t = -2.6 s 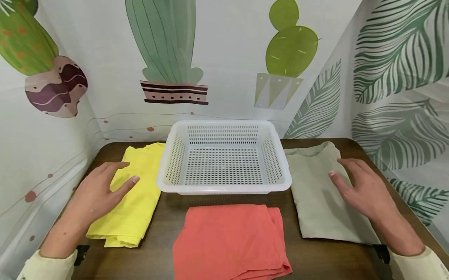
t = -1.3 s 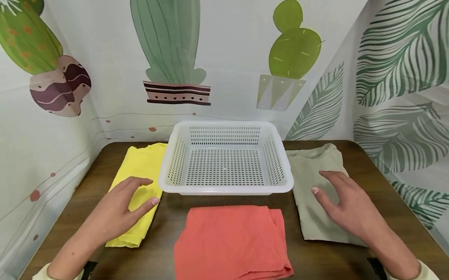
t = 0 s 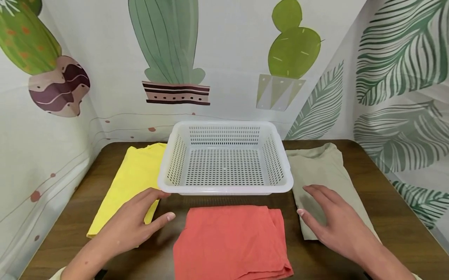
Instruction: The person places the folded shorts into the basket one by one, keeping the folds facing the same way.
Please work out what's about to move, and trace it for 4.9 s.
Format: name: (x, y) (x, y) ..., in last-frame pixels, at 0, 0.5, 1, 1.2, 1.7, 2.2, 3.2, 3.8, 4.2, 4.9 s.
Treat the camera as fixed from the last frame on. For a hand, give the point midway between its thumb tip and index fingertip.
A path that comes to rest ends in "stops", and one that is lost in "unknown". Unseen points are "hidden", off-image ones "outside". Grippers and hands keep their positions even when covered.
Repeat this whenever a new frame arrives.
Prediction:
left hand: (172, 206) (182, 213) (190, 217) (194, 219) (200, 221) (206, 222) (208, 220) (207, 230) stops
right hand: (302, 200) (297, 206) (291, 209) (289, 210) (283, 212) (275, 214) (261, 218) (261, 218) (261, 221) (263, 230)

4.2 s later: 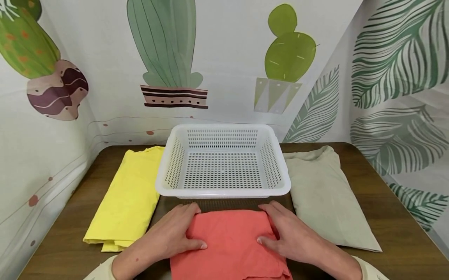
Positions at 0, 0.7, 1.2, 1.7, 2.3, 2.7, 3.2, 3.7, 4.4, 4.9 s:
coral red folded shorts: (231, 247) (231, 252) (230, 253) (231, 251) (230, 250) (231, 252) (230, 252) (230, 250) (231, 243) (231, 235)
left hand: (205, 232) (207, 233) (207, 236) (208, 231) (209, 230) (209, 232) (210, 230) (210, 230) (210, 226) (211, 218)
right hand: (259, 223) (261, 233) (261, 230) (261, 226) (261, 224) (262, 225) (263, 225) (265, 224) (268, 220) (270, 215)

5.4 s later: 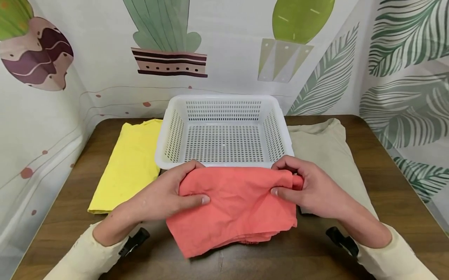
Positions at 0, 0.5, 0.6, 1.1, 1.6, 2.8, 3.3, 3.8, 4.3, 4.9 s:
coral red folded shorts: (234, 206) (234, 198) (235, 195) (235, 187) (236, 179) (241, 158) (240, 151) (240, 142) (241, 134) (239, 126)
left hand: (211, 191) (210, 182) (210, 179) (208, 171) (210, 162) (208, 143) (208, 135) (208, 127) (208, 119) (205, 111)
right hand: (274, 186) (274, 176) (275, 175) (275, 166) (278, 157) (280, 139) (279, 129) (285, 124) (284, 113) (279, 103)

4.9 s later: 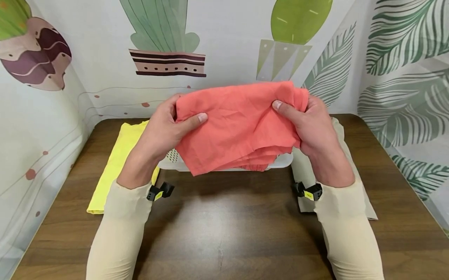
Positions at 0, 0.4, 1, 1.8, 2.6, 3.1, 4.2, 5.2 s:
coral red folded shorts: (238, 125) (237, 125) (237, 127) (235, 129) (232, 132) (230, 133) (230, 135) (229, 137)
left hand: (204, 110) (203, 108) (206, 119) (201, 116) (199, 120) (200, 122) (200, 127) (197, 130)
right hand: (277, 102) (274, 102) (272, 104) (269, 111) (266, 115) (263, 117) (259, 122) (260, 123)

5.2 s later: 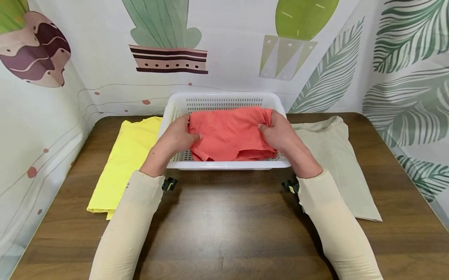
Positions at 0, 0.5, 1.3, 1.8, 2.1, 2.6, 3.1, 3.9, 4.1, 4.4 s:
left hand: (198, 129) (198, 129) (198, 131) (196, 135) (196, 137) (196, 136) (196, 135) (195, 136) (196, 138) (197, 141)
right hand: (263, 122) (264, 124) (262, 127) (262, 130) (262, 131) (264, 128) (266, 127) (268, 123) (271, 124) (275, 126)

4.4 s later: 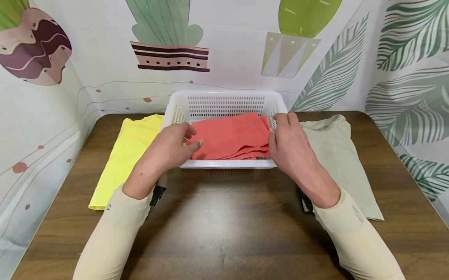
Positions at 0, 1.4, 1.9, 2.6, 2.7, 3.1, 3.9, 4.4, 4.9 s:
gray-green folded shorts: (334, 162) (334, 162) (334, 162) (328, 167) (327, 167) (325, 167) (328, 177) (325, 180) (322, 182)
left hand: (199, 139) (199, 157) (202, 166) stops
right hand: (277, 124) (314, 140) (323, 157) (325, 163) (325, 163) (325, 164) (325, 169) (325, 172) (333, 176)

